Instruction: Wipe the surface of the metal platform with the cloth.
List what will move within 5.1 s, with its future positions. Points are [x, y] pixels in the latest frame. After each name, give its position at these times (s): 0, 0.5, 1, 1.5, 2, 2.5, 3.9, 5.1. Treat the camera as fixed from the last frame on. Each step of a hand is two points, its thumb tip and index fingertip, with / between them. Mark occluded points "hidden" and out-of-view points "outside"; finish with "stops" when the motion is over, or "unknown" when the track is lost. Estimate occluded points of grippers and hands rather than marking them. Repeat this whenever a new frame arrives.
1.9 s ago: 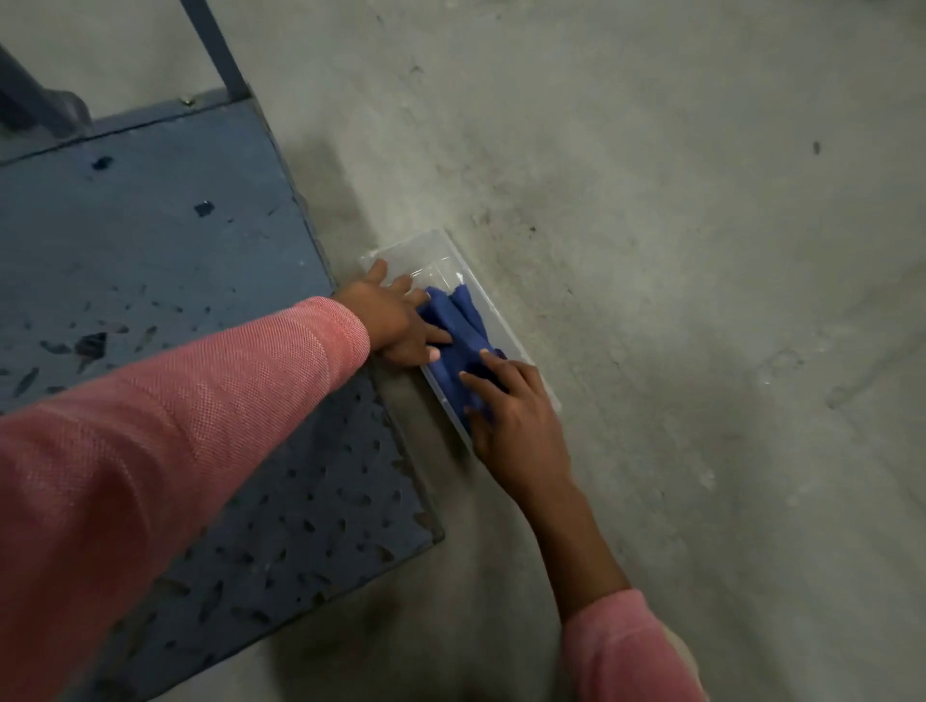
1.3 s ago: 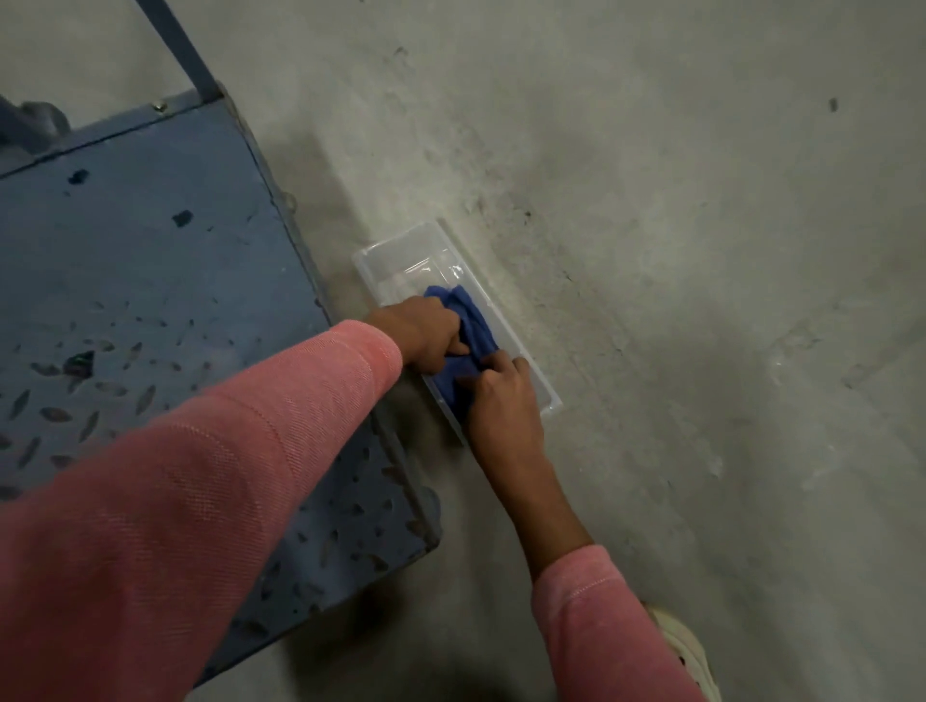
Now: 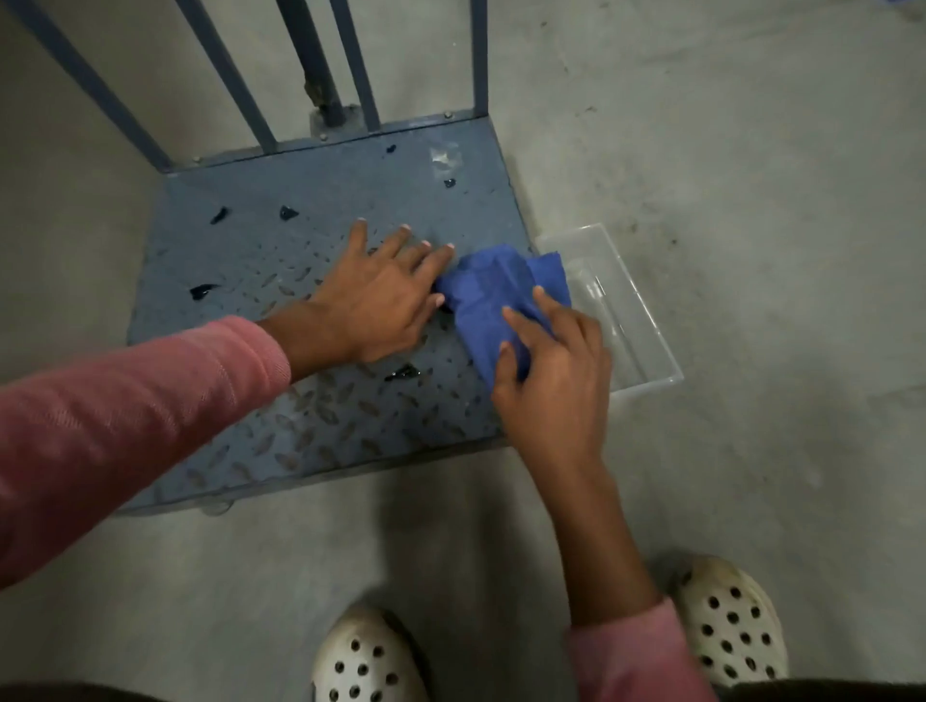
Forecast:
blue cloth: [503, 307] [497, 316] [520, 328] [485, 337] [511, 307] [513, 353] [514, 283] [477, 268]
left hand: [440, 295]/[440, 242] [432, 331]/[410, 280] [424, 334]/[400, 286] [399, 325]/[394, 286] [398, 325]/[372, 281] [396, 324]/[366, 283] [389, 326]/[362, 285] [387, 325]/[362, 283]
right hand: [509, 345]/[514, 310] [478, 312]/[499, 262] [478, 335]/[501, 295] [444, 338]/[439, 292] [471, 292]/[492, 248] [478, 338]/[498, 290] [491, 277]/[488, 236] [442, 262]/[450, 221]

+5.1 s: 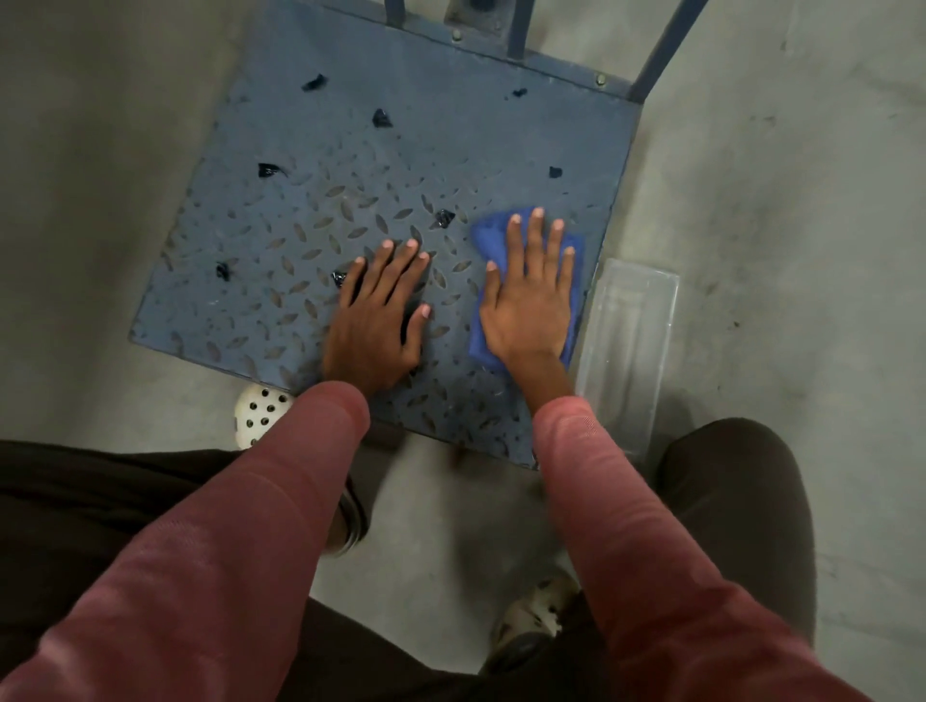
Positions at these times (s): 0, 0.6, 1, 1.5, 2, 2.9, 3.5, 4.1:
blue cloth: [527, 287] [560, 267] [490, 358] [502, 392] [553, 293] [534, 364] [577, 235] [523, 222]
left hand: [419, 302]/[416, 250] [419, 300]/[414, 250] [417, 301]/[414, 249] [418, 301]/[413, 250] [419, 301]/[415, 250] [438, 297]/[440, 255] [475, 268]/[468, 221] [464, 271]/[461, 228]
right hand: [497, 267]/[527, 225] [543, 244]/[573, 209] [458, 342]/[491, 295] [492, 391]/[463, 352] [532, 283]/[526, 236] [516, 344]/[530, 298] [572, 210]/[593, 184] [510, 195]/[520, 171]

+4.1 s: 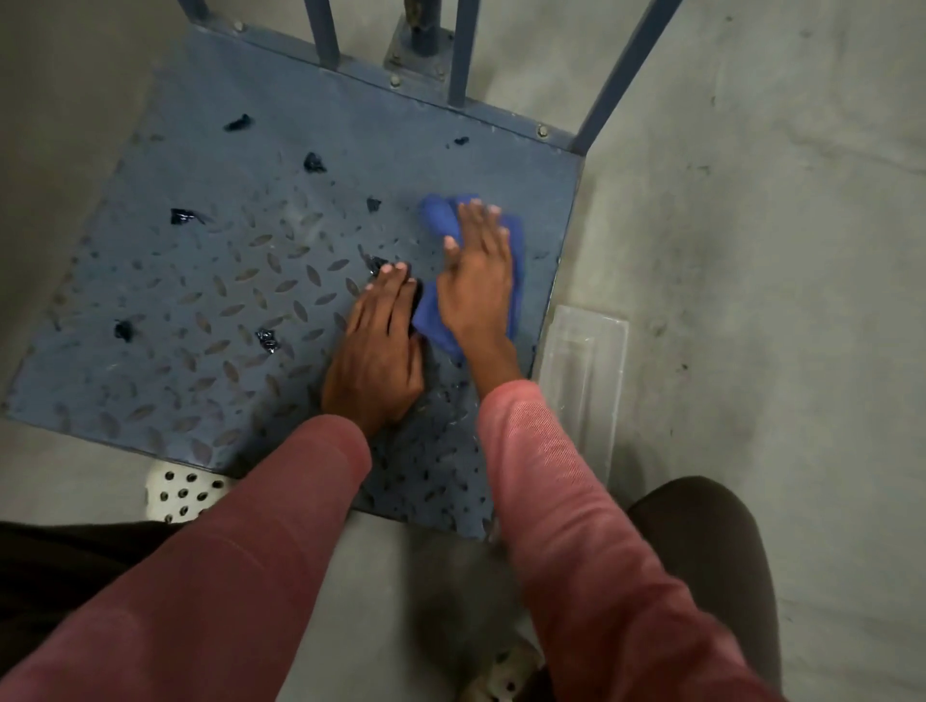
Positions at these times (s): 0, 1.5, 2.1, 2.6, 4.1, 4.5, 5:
blue cloth: [469, 272] [532, 213] [526, 220] [533, 245] [554, 200] [514, 220] [510, 169]
right hand: [454, 245]/[465, 219] [523, 202]/[523, 171] [516, 214]/[516, 177] [527, 238]/[532, 203] [539, 190]/[560, 160] [499, 225]/[503, 184] [502, 188]/[476, 147]

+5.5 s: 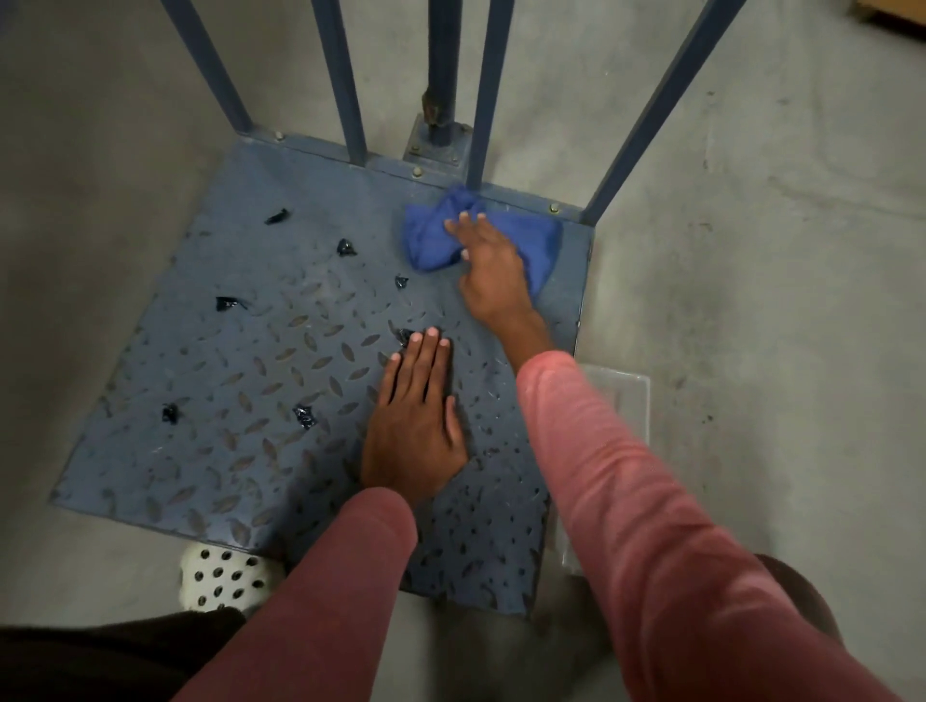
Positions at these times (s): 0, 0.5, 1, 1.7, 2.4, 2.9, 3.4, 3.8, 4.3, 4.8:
blue cloth: [483, 243] [542, 279] [532, 300] [534, 282] [504, 376] [520, 306] [503, 389] [496, 376] [488, 408] [507, 369]
left hand: [447, 396]/[437, 340] [447, 397]/[437, 340] [447, 396]/[437, 338] [447, 398]/[436, 339] [394, 416]/[388, 369] [383, 406]/[361, 352] [380, 408]/[361, 353] [379, 406]/[362, 354] [372, 405]/[362, 354] [363, 445]/[361, 387]
right hand: [478, 267]/[457, 232] [523, 285]/[544, 252] [537, 315]/[538, 279] [513, 286]/[523, 250] [477, 398]/[490, 350] [483, 317]/[493, 277] [477, 400]/[494, 355] [463, 396]/[475, 351] [458, 428]/[470, 377] [477, 367]/[495, 322]

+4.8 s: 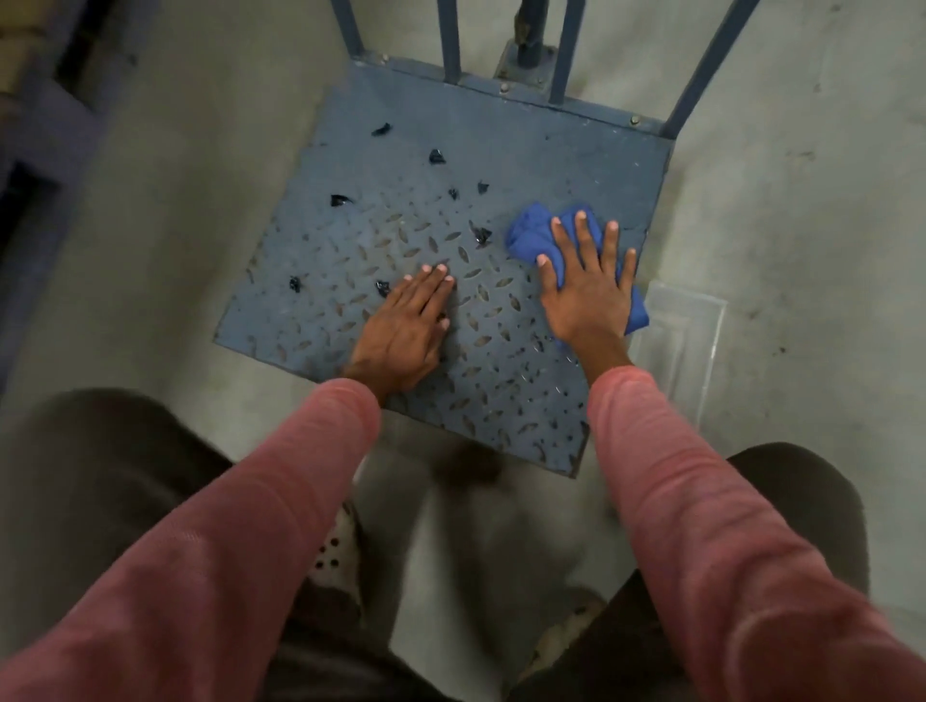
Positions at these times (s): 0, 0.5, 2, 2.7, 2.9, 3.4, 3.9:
blue cloth: [573, 268] [521, 349] [540, 381] [548, 325] [476, 349] [536, 284] [509, 323]
left hand: [442, 318]/[443, 275] [441, 334]/[440, 285] [398, 313]/[417, 276] [383, 301]/[399, 266] [381, 301]/[398, 264] [392, 311]/[407, 255] [401, 270]/[420, 233]
right hand: [546, 262]/[565, 225] [485, 354]/[520, 319] [519, 366]/[562, 342] [526, 308]/[565, 284] [442, 350]/[475, 315] [512, 269]/[545, 239] [480, 317]/[512, 284]

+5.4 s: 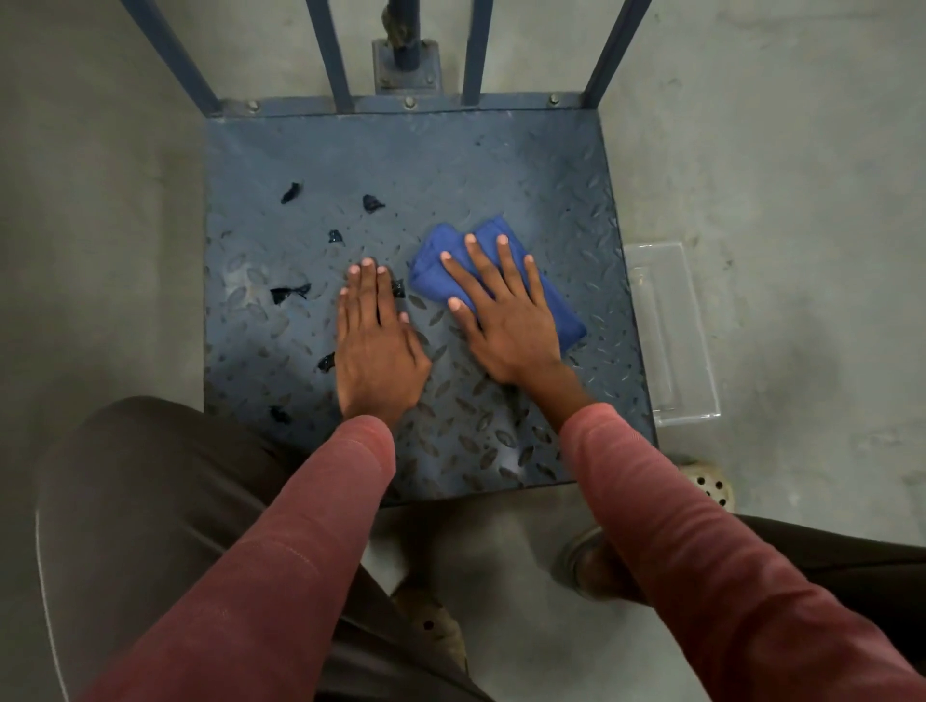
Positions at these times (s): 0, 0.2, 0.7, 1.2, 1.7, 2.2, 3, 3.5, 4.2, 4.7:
blue cloth: [492, 282] [496, 238] [497, 321] [513, 251] [531, 190] [481, 209] [509, 163] [551, 159] [527, 183] [435, 199]
left hand: [399, 315]/[372, 271] [400, 314]/[373, 270] [403, 297]/[380, 249] [405, 278]/[382, 227] stops
right hand: [458, 302]/[459, 255] [465, 249]/[469, 204] [465, 334]/[466, 284] [483, 250]/[493, 208] [503, 174]/[525, 139] [450, 231]/[442, 191] [484, 137]/[501, 119] [537, 153]/[541, 129] [499, 189]/[501, 155] [404, 205]/[395, 175]

